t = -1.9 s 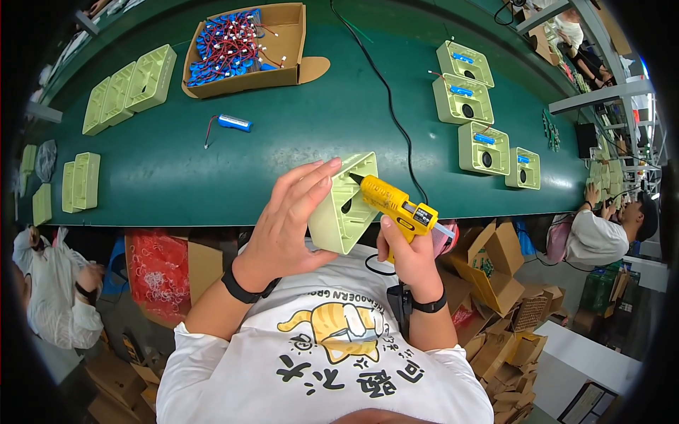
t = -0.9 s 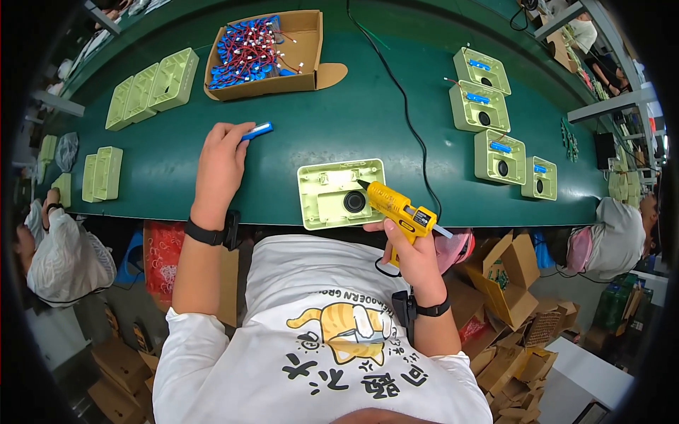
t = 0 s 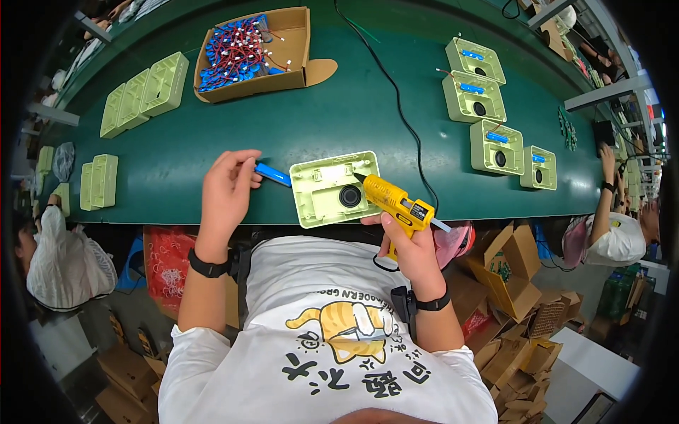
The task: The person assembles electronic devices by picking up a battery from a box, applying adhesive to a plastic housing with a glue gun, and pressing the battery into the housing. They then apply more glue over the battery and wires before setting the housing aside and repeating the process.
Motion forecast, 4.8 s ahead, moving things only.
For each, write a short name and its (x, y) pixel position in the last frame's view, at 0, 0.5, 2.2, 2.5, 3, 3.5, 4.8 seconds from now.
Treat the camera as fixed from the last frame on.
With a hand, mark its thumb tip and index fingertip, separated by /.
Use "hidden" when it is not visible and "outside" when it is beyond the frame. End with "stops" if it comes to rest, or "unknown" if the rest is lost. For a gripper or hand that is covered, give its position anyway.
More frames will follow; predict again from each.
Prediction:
blue battery with wires: (273, 175) (332, 169) (339, 172) (338, 169) (336, 168) (338, 168) (331, 170)
left hand: (251, 160)/(258, 155) (308, 160)/(314, 150) (326, 182)/(324, 174) (327, 181)/(324, 174) (319, 190)/(328, 177) (329, 213)/(330, 182) (325, 219)/(321, 178)

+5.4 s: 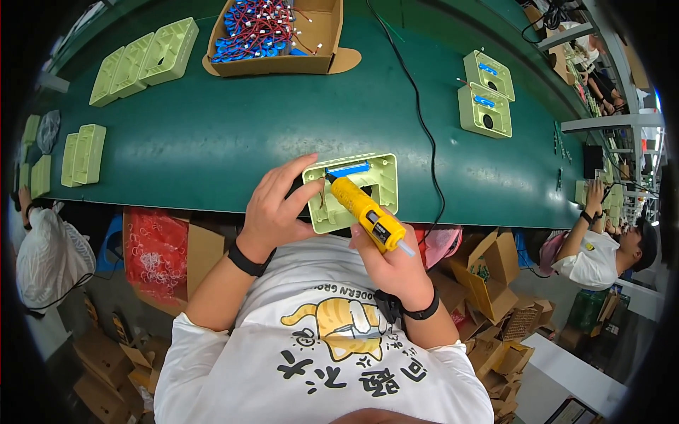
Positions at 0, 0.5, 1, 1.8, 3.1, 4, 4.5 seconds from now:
yellow hot glue gun: (367, 213) (370, 213) (370, 215) (429, 239) (438, 169) stops
light green plastic housing: (351, 192) (351, 193) (350, 193) (423, 177) (526, 165) stops
blue battery with wires: (349, 170) (349, 172) (348, 171) (417, 161) (526, 155) stops
light green plastic housing: (70, 160) (70, 160) (70, 160) (70, 160) (77, 164) (333, 197) (345, 196)
light green plastic housing: (90, 154) (90, 154) (90, 154) (90, 154) (104, 146) (344, 131) (351, 130)
left hand: (327, 211)/(318, 182) (324, 210)/(319, 186) (325, 210)/(320, 184) (404, 205)/(401, 167) (109, 153)/(85, 145) (327, 165)/(320, 160) (287, 12)/(280, 0)
right hand: (354, 230)/(353, 222) (354, 231)/(355, 226) (355, 233)/(354, 226) (423, 260)/(403, 263) (432, 179)/(419, 177) (437, 184)/(421, 180) (430, 184)/(416, 178)

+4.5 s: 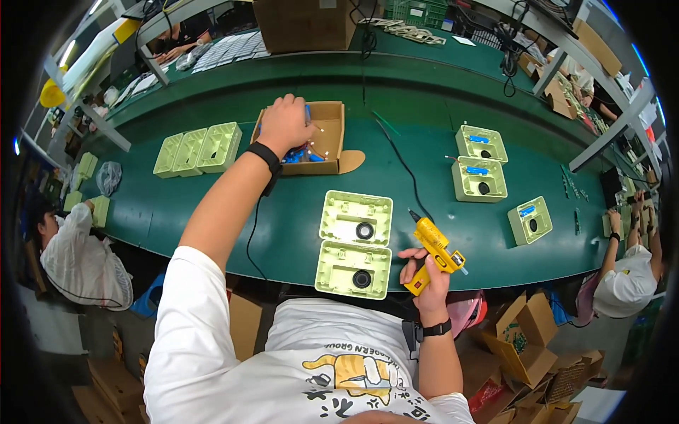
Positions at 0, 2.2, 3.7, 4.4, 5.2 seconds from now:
yellow hot glue gun: (435, 246) (434, 243) (378, 265) (407, 289) (405, 293)
blue battery with wires: hidden (284, 134) (257, 232) (343, 264) (359, 262)
left hand: (307, 121)/(301, 111) (274, 72)/(274, 81) (266, 230)/(260, 223) (344, 269)/(331, 257) (359, 267)/(352, 260)
right hand: (430, 257)/(418, 254) (428, 254)/(417, 252) (369, 283)/(368, 288) (393, 302)/(395, 293) (393, 304)/(394, 297)

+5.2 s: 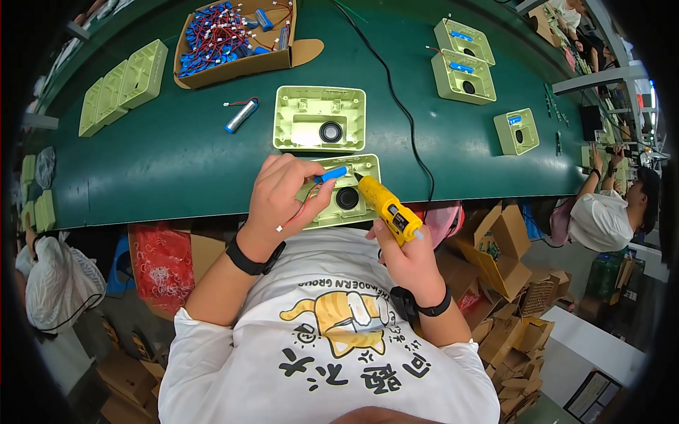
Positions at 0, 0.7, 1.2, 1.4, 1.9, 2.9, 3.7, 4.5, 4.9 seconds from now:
yellow hot glue gun: (388, 208) (393, 207) (390, 207) (388, 208) (386, 206) (393, 207) (385, 225) (394, 220) (431, 220)
light green plastic housing: (338, 191) (338, 191) (338, 191) (338, 191) (340, 191) (337, 194) (351, 207) (350, 206) (351, 198)
blue battery with wires: (330, 175) (339, 173) (337, 171) (337, 172) (333, 171) (335, 175) (349, 183) stops
left hand: (330, 181)/(321, 174) (332, 177)/(324, 173) (323, 180)/(314, 179) (318, 187)/(314, 181) (311, 199)/(316, 175) (313, 229)/(318, 185) (330, 239)/(333, 208) (328, 240)/(327, 210) (331, 233)/(319, 203)
right hand: (376, 222)/(374, 213) (380, 223)/(377, 205) (377, 222)/(373, 203) (374, 226)/(372, 208) (372, 223)/(369, 211) (381, 225)/(378, 210) (368, 249)/(366, 235) (382, 241)/(373, 222) (426, 242)/(400, 236)

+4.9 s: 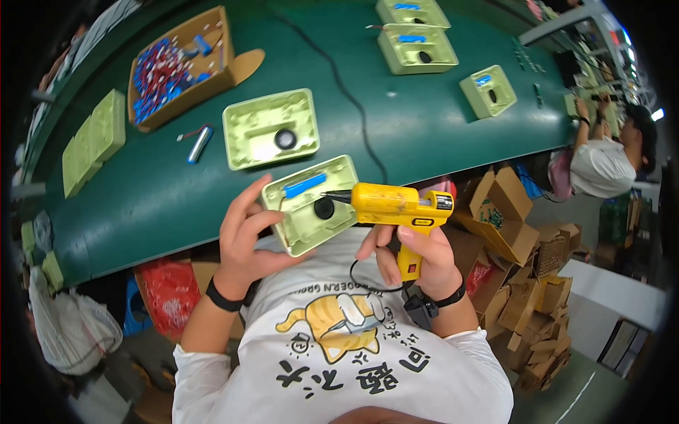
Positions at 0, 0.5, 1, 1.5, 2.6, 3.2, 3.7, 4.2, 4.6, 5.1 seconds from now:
yellow hot glue gun: (401, 208) (425, 217) (354, 187) (318, 191) (351, 183) (369, 188) (377, 188) (371, 184) (365, 184) (362, 187)
light green plastic housing: (312, 204) (450, 103) stops
light green plastic housing: (271, 128) (271, 128) (280, 185) (289, 193) (292, 195) (306, 197) (309, 197) (297, 191) (292, 184) (292, 184)
blue battery with wires: (304, 185) (447, 92) (447, 92) (447, 92) (447, 92) (447, 92) (447, 92) (447, 92) (447, 92) hidden
left hand: (306, 240)/(284, 214) (349, 172)/(353, 144) (281, 217)/(251, 171) (289, 220)/(244, 173) (291, 228)/(243, 173) (308, 236)/(278, 175) (308, 236)/(284, 180) (295, 232)/(258, 168) (222, 170)/(205, 153) (223, 144)/(216, 134)
right hand: (399, 233)/(372, 231) (430, 242)/(404, 249) (351, 207)/(335, 208) (307, 215)/(302, 202) (339, 202)/(330, 205) (357, 208)/(349, 199) (365, 207)/(355, 198) (358, 204)/(350, 192) (355, 200)/(344, 184) (351, 202)/(341, 186)

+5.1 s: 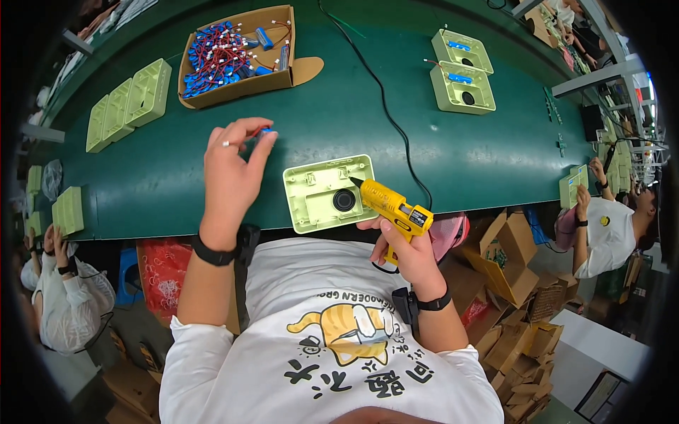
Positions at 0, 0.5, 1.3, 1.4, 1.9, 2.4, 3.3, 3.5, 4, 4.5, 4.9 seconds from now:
yellow hot glue gun: (395, 209) (393, 210) (388, 203) (387, 203) (386, 207) (390, 211) (394, 204) (394, 208) (376, 231) (380, 231) (386, 231)
light green plastic housing: (330, 193) (330, 193) (329, 192) (327, 192) (329, 196) (330, 202) (332, 201) (332, 202) (347, 211) stops
blue battery with wires: (262, 132) (334, 176) (328, 173) (327, 174) (328, 178) (329, 185) (328, 183) (327, 184) (339, 189) stops
left hand: (272, 140)/(267, 129) (320, 191)/(326, 179) (314, 205)/(314, 179) (310, 206)/(312, 180) (314, 240)/(321, 189) (318, 239)/(321, 192) (320, 235)/(316, 194) (319, 237)/(315, 197) (336, 248)/(312, 198) (336, 244)/(312, 193) (339, 245)/(316, 194)
right hand: (383, 222)/(374, 204) (381, 222)/(372, 205) (375, 219)/(368, 205) (372, 218)/(368, 205) (372, 222)/(369, 209) (377, 223)/(374, 211) (379, 217)/(379, 201) (380, 227)/(382, 215) (362, 247)/(367, 242) (364, 248)/(366, 239) (370, 249)/(371, 240)

